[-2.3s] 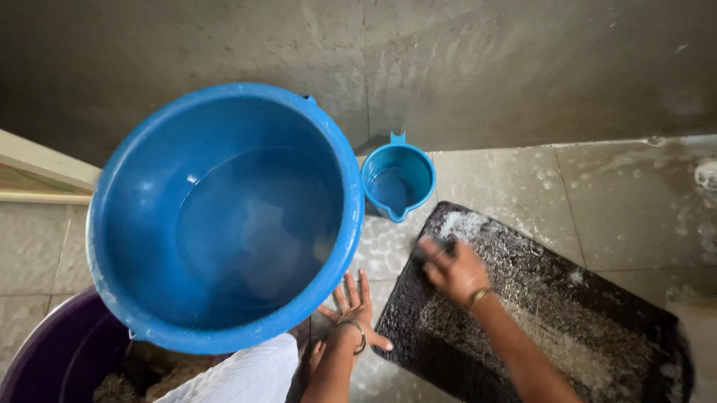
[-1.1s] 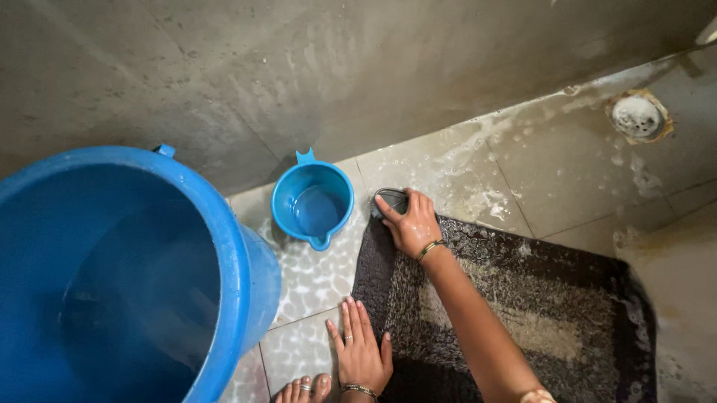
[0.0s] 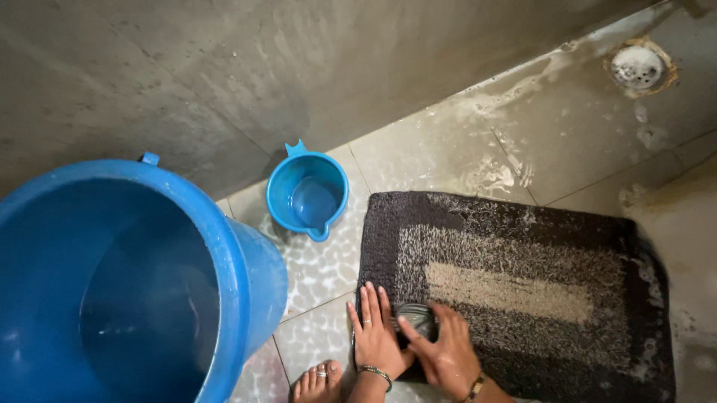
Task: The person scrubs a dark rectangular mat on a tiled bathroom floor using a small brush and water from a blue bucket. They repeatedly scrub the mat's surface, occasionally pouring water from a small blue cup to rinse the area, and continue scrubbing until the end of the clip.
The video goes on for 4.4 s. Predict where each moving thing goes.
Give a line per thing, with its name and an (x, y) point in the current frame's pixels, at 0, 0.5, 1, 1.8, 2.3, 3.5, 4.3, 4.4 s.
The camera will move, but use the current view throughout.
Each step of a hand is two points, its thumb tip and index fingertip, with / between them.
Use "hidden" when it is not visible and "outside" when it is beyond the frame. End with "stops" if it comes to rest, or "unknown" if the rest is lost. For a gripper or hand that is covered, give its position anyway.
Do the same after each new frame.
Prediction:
dark oval scrub brush: (419, 322) (483, 196) (492, 278) (543, 297) (475, 300) (620, 350) (638, 309) (635, 305)
left hand: (415, 343)/(376, 290) (425, 339)/(377, 290) (423, 337)/(403, 290) (416, 325)/(400, 286) (375, 288)/(365, 263) (401, 290)/(396, 261) stops
right hand: (416, 335)/(401, 314) (472, 211)/(460, 191) (483, 292)/(475, 271) (518, 297)/(548, 279) (449, 306)/(488, 274) (592, 355)/(619, 322) (609, 309)/(638, 279) (610, 306)/(643, 278)

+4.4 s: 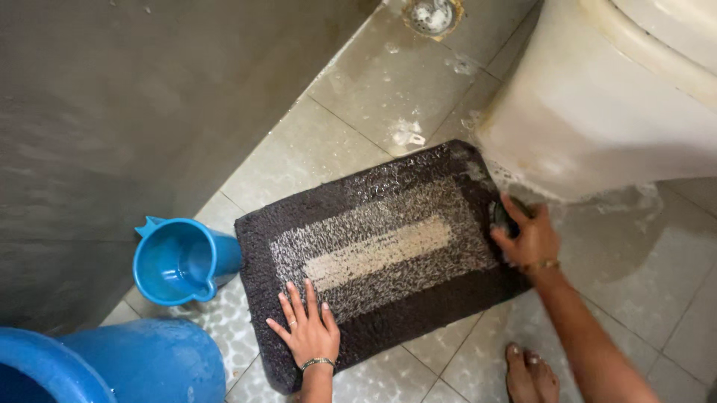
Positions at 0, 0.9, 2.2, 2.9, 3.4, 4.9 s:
dark oval scrub brush: (510, 221) (496, 238) (470, 281) (459, 272) (448, 200) (385, 192)
left hand: (324, 305)/(306, 281) (326, 312)/(312, 283) (320, 316)/(310, 284) (319, 316)/(307, 285) (320, 318)/(307, 286) (322, 323)/(296, 293)
right hand: (494, 230)/(506, 195) (480, 248)/(501, 214) (446, 285)/(464, 259) (430, 275)/(452, 254) (419, 203)/(434, 184) (348, 198)/(356, 178)

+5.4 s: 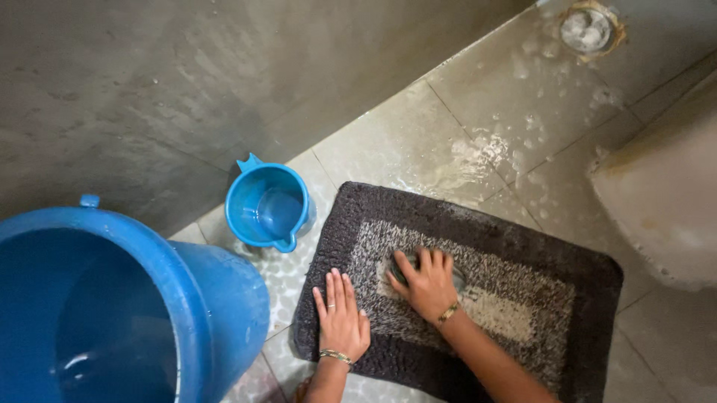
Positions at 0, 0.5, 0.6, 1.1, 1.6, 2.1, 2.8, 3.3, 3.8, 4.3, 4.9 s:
dark rectangular mat: (457, 300) (457, 300) (457, 300) (457, 300) (457, 300) (445, 293) (450, 305) (464, 324) (483, 176) (436, 258) (447, 256)
dark oval scrub brush: (426, 272) (398, 258) (391, 286) (388, 188) (423, 206) (600, 250) (604, 361) outside (703, 344) (613, 396) (684, 377)
left hand: (363, 311)/(342, 275) (360, 306)/(331, 273) (359, 304)/(329, 272) (363, 304)/(342, 273) (367, 304)/(364, 272) (367, 300)/(363, 269) (372, 245)/(350, 242) (316, 175)/(308, 178) (258, 141)/(246, 142) (293, 290)/(268, 289) (291, 229)/(266, 237)
right hand: (390, 274)/(398, 251) (366, 253)/(370, 228) (355, 291)/(355, 262) (355, 184)/(365, 158) (394, 204)/(412, 184) (577, 246)/(610, 232) (613, 382)/(581, 335) (705, 392)/(693, 337) (639, 324)/(665, 297) outside/(564, 362) (650, 390)/(637, 341)

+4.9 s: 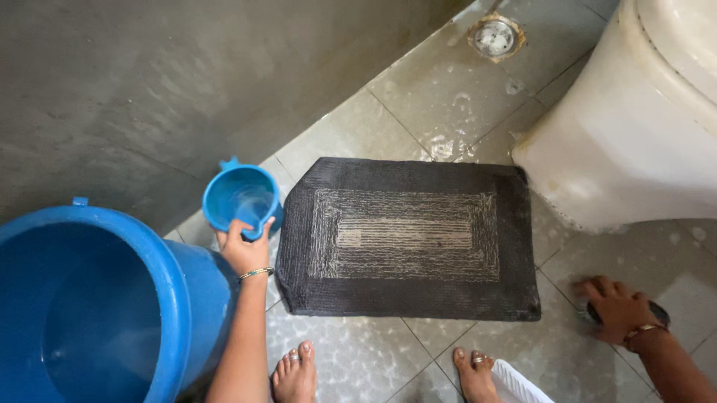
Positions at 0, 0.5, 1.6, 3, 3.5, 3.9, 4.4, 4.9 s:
dark oval scrub brush: (625, 313) (454, 239) (594, 283) stops
small blue cup: (242, 201) (358, 201) (246, 195) stops
left hand: (272, 221)/(250, 230) (360, 236)/(356, 236) (291, 231)/(239, 226) (373, 311)/(365, 270) (377, 316)/(374, 276) (377, 320)/(376, 280) (379, 328)/(376, 284) (384, 319)/(384, 281)
right hand: (602, 331)/(587, 291) (443, 240)/(460, 207) (465, 271)/(451, 242) outside outside outside outside outside

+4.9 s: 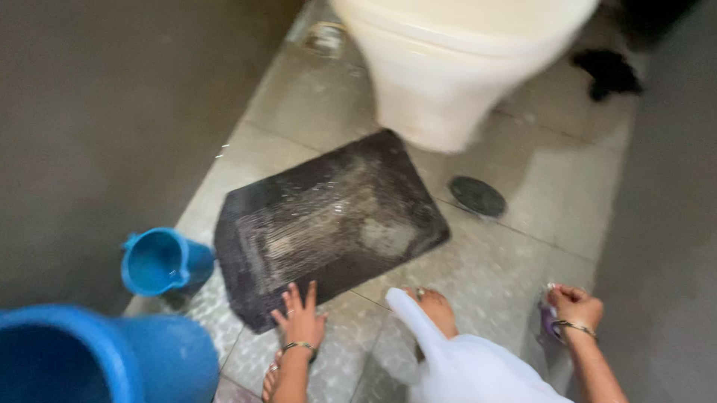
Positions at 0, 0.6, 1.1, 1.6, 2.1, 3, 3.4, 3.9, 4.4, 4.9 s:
dark rectangular mat: (327, 226) (327, 226) (327, 226) (332, 237) (310, 236) stops
left hand: (325, 316)/(311, 282) (355, 319)/(343, 284) (256, 276)/(243, 268) (225, 239)/(216, 236) (208, 240)/(206, 219) (242, 312)/(212, 308) (271, 323)/(209, 305) stops
right hand: (551, 288)/(553, 285) (342, 232)/(329, 233) (299, 237)/(306, 206) (332, 226)/(347, 198) (297, 274)/(302, 241) (270, 331)/(261, 305) (274, 289)/(261, 266) (303, 282)/(316, 252) (360, 236)/(402, 224) (337, 167)/(366, 151)

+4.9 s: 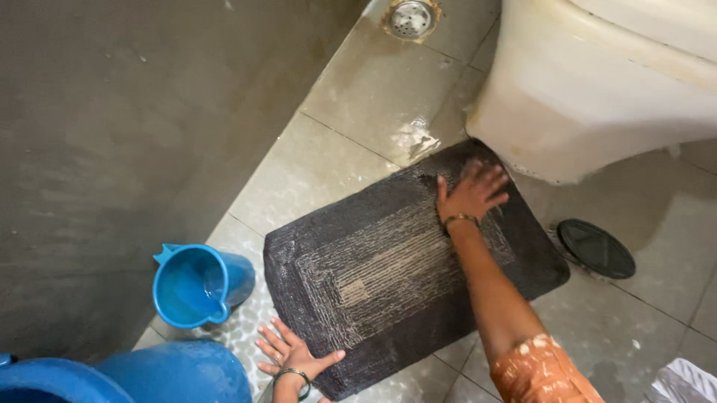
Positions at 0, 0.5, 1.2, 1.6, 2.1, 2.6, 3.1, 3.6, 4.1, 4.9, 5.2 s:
left hand: (343, 355)/(271, 322) (345, 360)/(271, 325) (351, 356)/(276, 323) (346, 364)/(273, 326) (347, 362)/(273, 324) (348, 365)/(274, 325) (304, 331)/(283, 320) (320, 341)/(279, 325) (345, 367)/(277, 327) stops
right hand: (439, 178)/(478, 161) (414, 204)/(417, 172) (476, 211)/(518, 197) (346, 243)/(356, 207) (296, 274)/(295, 236) (302, 323)/(272, 300) outside/(315, 381) (334, 389)/(318, 355) (362, 373)/(354, 336) (358, 281)/(358, 248) (357, 321)/(369, 282)

